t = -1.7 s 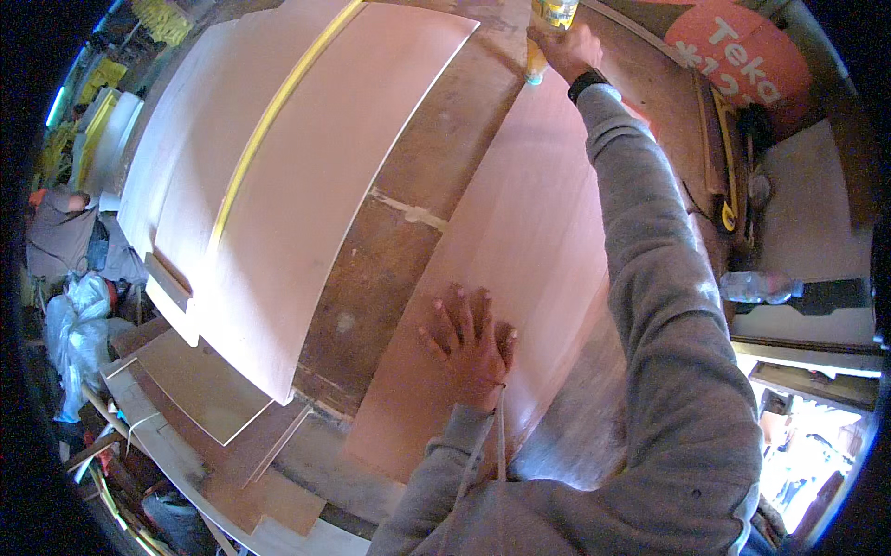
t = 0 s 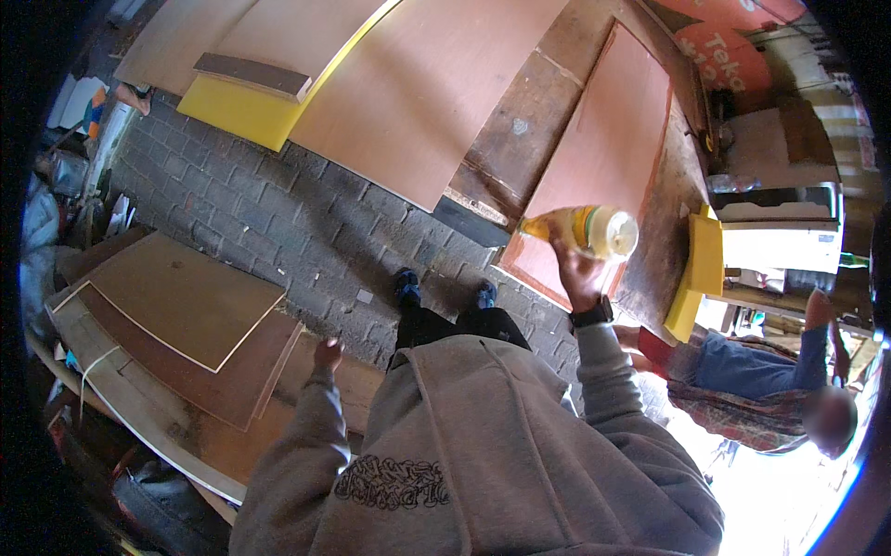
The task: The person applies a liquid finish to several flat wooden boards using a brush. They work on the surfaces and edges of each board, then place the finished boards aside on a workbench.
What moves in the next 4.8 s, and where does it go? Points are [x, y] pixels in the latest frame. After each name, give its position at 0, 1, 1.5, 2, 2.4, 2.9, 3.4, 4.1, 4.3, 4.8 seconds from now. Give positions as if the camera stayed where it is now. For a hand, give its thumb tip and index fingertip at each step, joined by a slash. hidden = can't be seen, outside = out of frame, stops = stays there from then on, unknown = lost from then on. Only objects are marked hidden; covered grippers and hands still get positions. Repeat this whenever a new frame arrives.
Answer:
yellow plastic bottle with applicator tip: [585, 229] [610, 180] [628, 139] [629, 148] [609, 196] [624, 166] [626, 142] [639, 108] [640, 67] [648, 63]
left hand: [341, 347]/[334, 346] [331, 352]/[330, 349] [293, 281]/[293, 279] [281, 291]/[285, 279] [246, 289]/[252, 286] [260, 268]/[269, 267] [266, 288]/[270, 279] [283, 278]/[290, 262] [281, 267]/[284, 261] [475, 72]/[473, 59]
right hand: [547, 245]/[556, 228] [582, 175]/[592, 167] [595, 139]/[609, 140] [596, 140]/[610, 156] [578, 180]/[598, 187] [595, 145]/[613, 157] [601, 119]/[617, 128] [609, 92]/[620, 101] [614, 67]/[628, 81] [623, 61]/[638, 71]

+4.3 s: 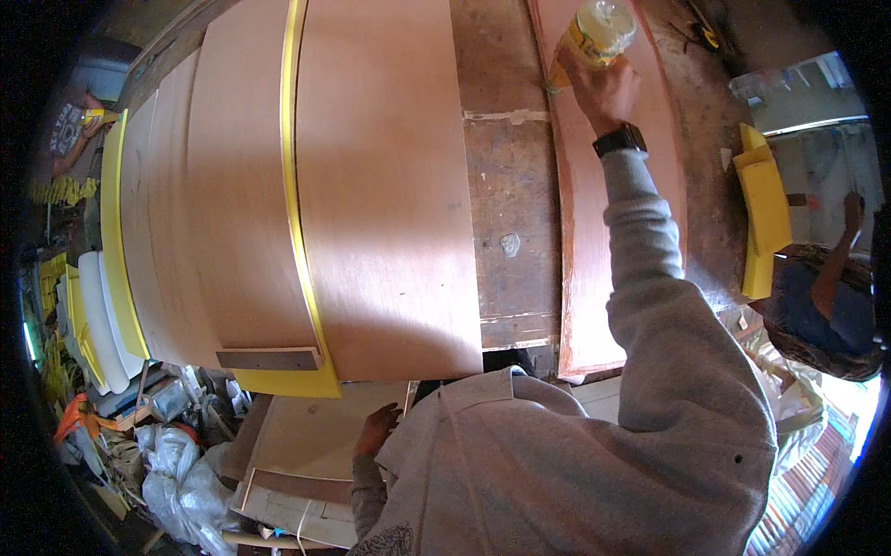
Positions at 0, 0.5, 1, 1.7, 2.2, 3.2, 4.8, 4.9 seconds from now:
yellow plastic bottle with applicator tip: [592, 39] [596, 24] [591, 0] outside outside outside [617, 339] [616, 349]
left hand: [400, 422]/[398, 412] [426, 215]/[412, 196] [435, 171]/[410, 141] [439, 188]/[411, 152] [439, 188]/[411, 155] [436, 178]/[408, 149] [420, 393]/[410, 375] [424, 398]/[415, 380]
right hand: [563, 69]/[588, 66] [567, 46]/[591, 40] [558, 14]/[582, 7] outside outside outside [589, 342]/[605, 331] [586, 356]/[601, 344]

